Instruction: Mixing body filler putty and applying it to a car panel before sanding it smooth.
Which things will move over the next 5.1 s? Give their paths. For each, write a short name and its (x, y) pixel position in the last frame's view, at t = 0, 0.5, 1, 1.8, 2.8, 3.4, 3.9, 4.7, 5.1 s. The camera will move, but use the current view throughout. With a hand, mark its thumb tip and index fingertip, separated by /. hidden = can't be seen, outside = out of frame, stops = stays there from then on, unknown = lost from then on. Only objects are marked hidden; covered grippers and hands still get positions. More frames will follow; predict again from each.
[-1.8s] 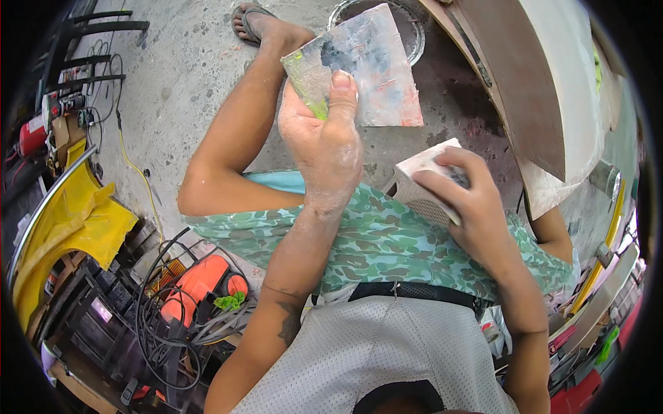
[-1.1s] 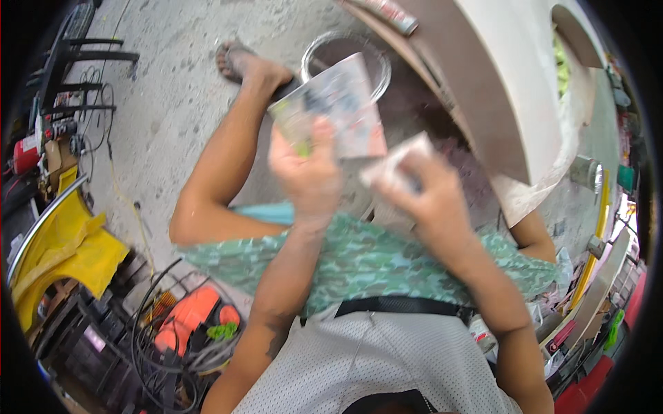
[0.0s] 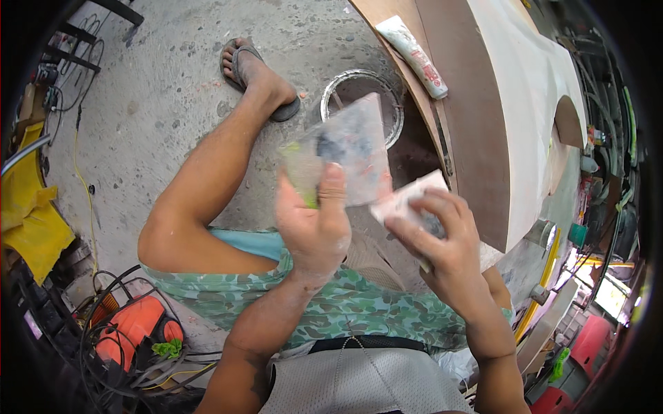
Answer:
putty-stained metal spreader with green grip: (340, 153) (341, 158) (344, 161) (346, 162) (336, 162) (354, 166) (357, 170) (361, 169) (349, 159)
pale putty-stained metal spreader with green grip: (414, 212) (534, 56) (489, 29) (508, 32) (492, 125) (497, 35) (502, 64) (429, 190) (521, 50)
left hand: (335, 167)/(315, 142) (320, 159)/(315, 148) (325, 162)/(325, 155) (329, 166)/(329, 156) (316, 163)/(320, 144) (335, 165)/(336, 154) (338, 167)/(340, 158) (351, 175)/(359, 161) (328, 156)/(338, 150)
right hand: (410, 248)/(392, 222) (564, 66)/(519, 49) (507, 28)/(486, 23) (510, 59)/(484, 32) (491, 143)/(470, 109) (522, 53)/(488, 22) (523, 80)/(493, 48) (434, 220)/(411, 201) (536, 63)/(506, 32)

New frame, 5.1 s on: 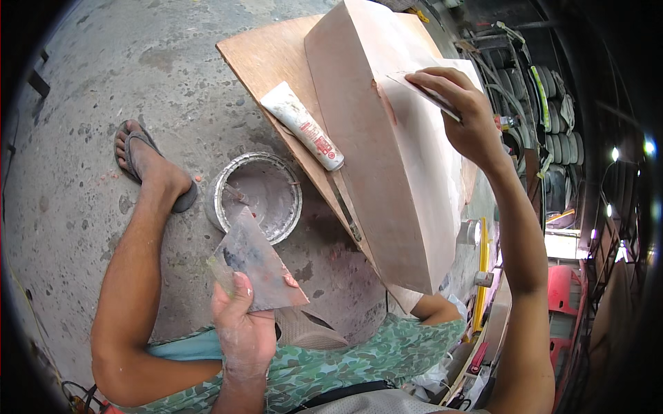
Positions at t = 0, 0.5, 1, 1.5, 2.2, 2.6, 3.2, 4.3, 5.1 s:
putty-stained metal spreader with green grip: (255, 265) (260, 263) (269, 256) (211, 265) (244, 261) (248, 262) (288, 277) (271, 269) (291, 279)
pale putty-stained metal spreader with green grip: (425, 95) (417, 131) (382, 253) (379, 180) (411, 87) (394, 64) (366, 319) (391, 88) (370, 325)
left hand: (234, 270)/(243, 255) (244, 268)/(255, 255) (253, 269)/(249, 248) (203, 286)/(189, 262) (229, 277)/(220, 257) (233, 277)/(226, 259) (278, 286)/(279, 265) (258, 276)/(252, 256) (281, 288)/(282, 266)
right hand: (441, 104)/(407, 81) (439, 139)/(404, 117) (391, 284)/(370, 266) (395, 215)/(363, 193) (415, 113)/(395, 104) (401, 84)/(383, 74) (370, 340)/(346, 342) (413, 98)/(386, 75) (378, 335)/(365, 334)

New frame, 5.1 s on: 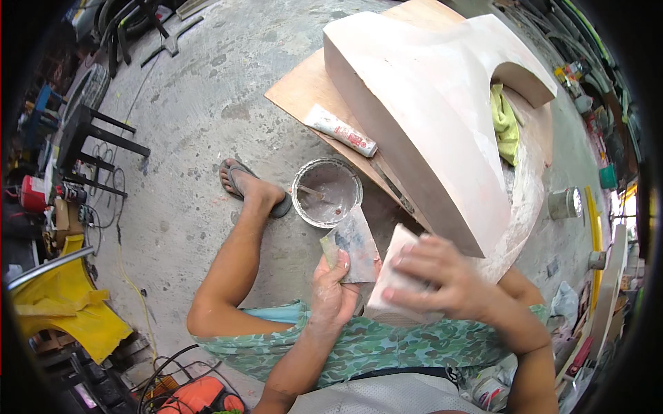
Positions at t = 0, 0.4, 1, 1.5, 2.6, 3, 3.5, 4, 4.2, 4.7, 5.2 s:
putty-stained metal spreader with green grip: (352, 246) (351, 240) (376, 291) (355, 289) (356, 292) (344, 282) (340, 247) (401, 250) (427, 262) (464, 283) (449, 289)
pale putty-stained metal spreader with green grip: (402, 277) (442, 269) (496, 192) (403, 70) (418, 63) (507, 144) (421, 285) (432, 274) (427, 273) (427, 252) (427, 257)
left hand: (341, 252)/(347, 238) (331, 271)/(327, 241) (362, 310)/(379, 286) (340, 312)/(356, 285) (356, 299)/(372, 270) (333, 304)/(347, 274) (331, 248)/(332, 242) (406, 266)/(394, 242) (434, 279)/(418, 254) (467, 299)/(461, 271) (451, 302)/(449, 283)
right hand: (415, 292)/(392, 284) (448, 293)/(434, 259) (513, 214)/(489, 173) (421, 78)/(384, 74) (433, 78)/(402, 78) (498, 150)/(493, 123) (423, 297)/(420, 278) (433, 283)/(428, 267) (431, 280)/(426, 263) (432, 279)/(427, 264) (428, 284)/(423, 267)

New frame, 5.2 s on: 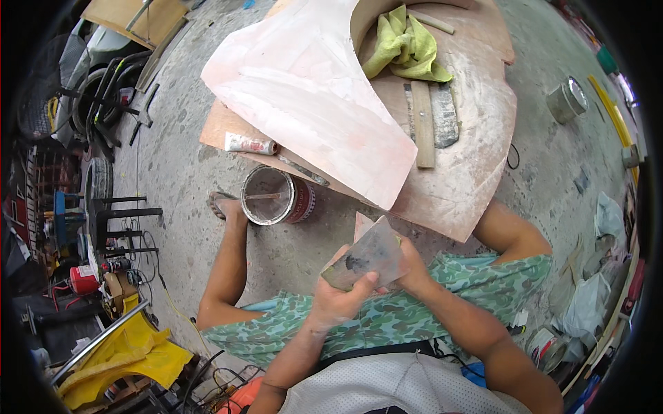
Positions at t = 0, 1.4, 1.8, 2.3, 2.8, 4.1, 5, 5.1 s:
putty-stained metal spreader with green grip: (368, 259) (359, 242) (277, 233) (318, 259) (326, 262) (194, 252) (204, 265) (205, 266)
pale putty-stained metal spreader with green grip: (364, 226) hidden (384, 242) (388, 250) (417, 256) (388, 236) (388, 59) (387, 61)
left hand: (372, 273)/(371, 252) (353, 255)/(359, 244) (272, 243)/(271, 217) (316, 269)/(315, 254) (323, 273)/(323, 260) (198, 259)/(191, 256) (202, 270)/(200, 268) (202, 271)/(200, 270)
right hand: (369, 254)/(367, 237) (374, 246)/(369, 233) (392, 253)/(388, 227) (391, 259)/(389, 238) (411, 265)/(418, 232) (418, 255)/(365, 225) (416, 66)/(375, 46) (415, 68)/(375, 48)

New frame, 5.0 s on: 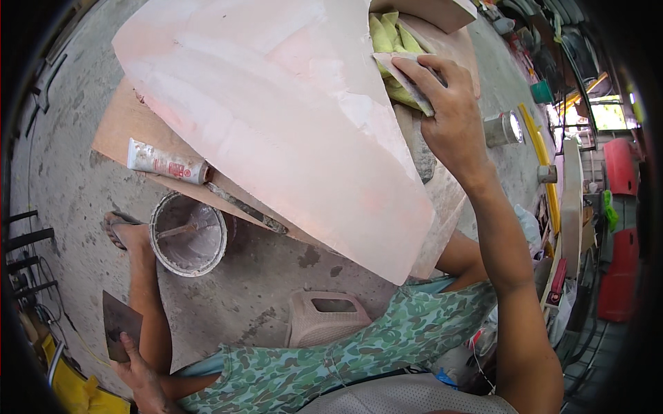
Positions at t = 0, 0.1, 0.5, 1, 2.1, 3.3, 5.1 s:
putty-stained metal spreader with green grip: (120, 325) (122, 326) (122, 326) (127, 325) (119, 328) (284, 320) (259, 297)
pale putty-stained metal spreader with green grip: (404, 81) (400, 82) (395, 87) (417, 84) (408, 41) (343, 327) (312, 282)
left hand: (121, 335)/(116, 328) (122, 336)/(117, 330) (123, 336)/(118, 330) (125, 336)/(120, 328) (124, 332)/(121, 327) (292, 335)/(274, 307) (264, 310)/(254, 306)
right hand: (430, 99)/(400, 61) (428, 101)/(397, 63) (421, 110)/(385, 70) (429, 108)/(406, 71) (422, 60)/(395, 42) (343, 348)/(337, 368) (319, 288)/(317, 270)

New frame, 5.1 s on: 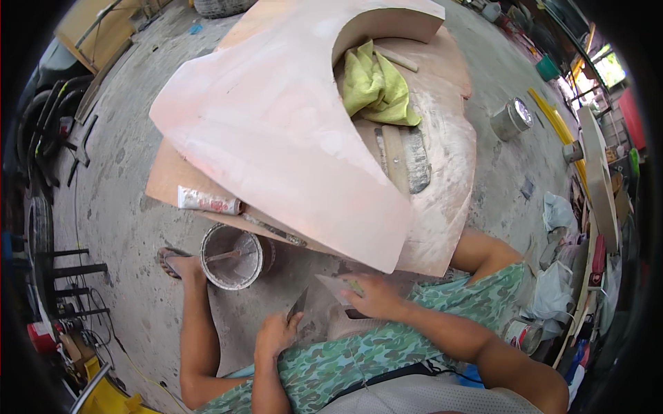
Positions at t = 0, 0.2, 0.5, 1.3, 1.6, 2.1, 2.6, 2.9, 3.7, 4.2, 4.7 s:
putty-stained metal spreader with green grip: (297, 305) (300, 308) (304, 313) (301, 312) (296, 312) (293, 311) (285, 315) (276, 317) (284, 317) (280, 322) (287, 332)
pale putty-stained metal spreader with green grip: (340, 287) (343, 281) (346, 280) (347, 279) (343, 282) (345, 281) (325, 300) (335, 331) (354, 318) (351, 297) (347, 304)
left hand: (300, 315)/(293, 314) (301, 316)/(296, 311) (304, 320)/(302, 310) (302, 325)/(297, 297) (300, 327)/(295, 299) (297, 327)/(292, 300) (288, 326)/(286, 304) (283, 326)/(285, 313) (284, 326)/(286, 311) (282, 322)/(278, 317) (293, 321)/(291, 317)
right hand: (346, 291)/(344, 277) (345, 288)/(345, 271) (350, 284)/(351, 269) (350, 284)/(350, 268) (348, 287)/(349, 271) (347, 287)/(349, 274) (335, 309)/(330, 301) (352, 332)/(342, 326) (371, 326)/(364, 315) (368, 301)/(364, 292) (364, 308)/(356, 304)

